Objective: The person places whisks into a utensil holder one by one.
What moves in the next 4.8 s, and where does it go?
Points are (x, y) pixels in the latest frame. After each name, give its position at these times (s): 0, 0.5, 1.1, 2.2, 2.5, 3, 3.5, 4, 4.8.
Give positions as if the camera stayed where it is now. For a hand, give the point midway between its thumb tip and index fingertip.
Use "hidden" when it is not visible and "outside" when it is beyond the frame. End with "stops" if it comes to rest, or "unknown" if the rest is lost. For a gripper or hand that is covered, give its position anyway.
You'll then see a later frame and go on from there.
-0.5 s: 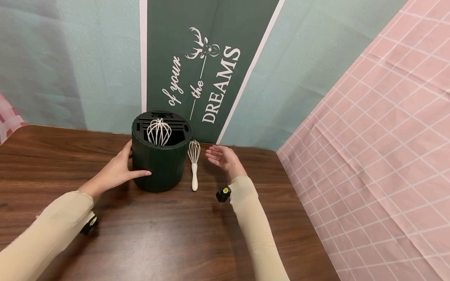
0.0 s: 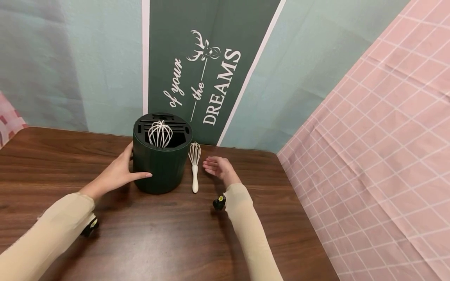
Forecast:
white whisk: (195, 167) (195, 167) (195, 167) (199, 166) (201, 165) (202, 166) (203, 165) stops
right hand: (211, 159) (204, 165) (197, 169) (201, 168) (203, 168) (205, 167) (205, 167) stops

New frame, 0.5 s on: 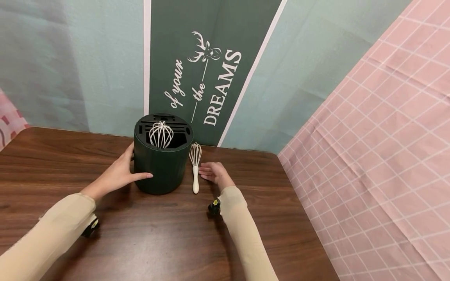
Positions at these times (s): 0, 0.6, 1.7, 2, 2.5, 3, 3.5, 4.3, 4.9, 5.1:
white whisk: (195, 168) (195, 167) (200, 167) (202, 166) (203, 166) (203, 165) (204, 165) (206, 163) (208, 155) (209, 154)
right hand: (204, 165) (198, 169) (202, 169) (204, 168) (205, 168) (206, 167) (206, 167) (208, 165) (210, 158) (211, 157)

